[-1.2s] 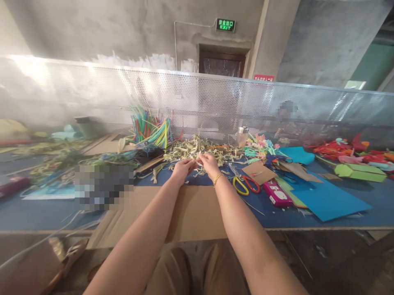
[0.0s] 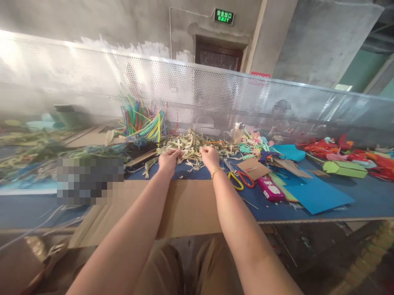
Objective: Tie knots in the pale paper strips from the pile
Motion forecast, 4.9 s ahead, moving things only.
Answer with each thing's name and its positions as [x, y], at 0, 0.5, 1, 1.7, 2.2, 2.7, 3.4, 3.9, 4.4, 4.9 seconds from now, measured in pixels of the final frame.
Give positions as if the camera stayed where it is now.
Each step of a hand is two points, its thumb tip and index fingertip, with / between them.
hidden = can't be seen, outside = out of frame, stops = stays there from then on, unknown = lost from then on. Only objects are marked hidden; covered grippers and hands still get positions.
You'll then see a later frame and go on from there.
pale paper strip: [190, 152] [189, 154] [189, 154] [187, 152] [184, 152] [178, 150] [181, 150] hidden hidden hidden
left hand: [184, 150]/[183, 153] [189, 155]/[187, 157] [188, 158]/[186, 163] [190, 151]/[188, 150] [187, 151]/[185, 151] [181, 150]/[179, 149] [184, 150]/[182, 147] [186, 151]/[184, 147] [179, 143]/[183, 147] [186, 149]/[184, 150]
right hand: [200, 150]/[199, 154] [189, 154]/[190, 157] [193, 155]/[193, 157] [189, 152]/[189, 160] [184, 156]/[184, 159] [181, 158]/[185, 161] [190, 155]/[190, 159] [193, 153]/[192, 156] unknown

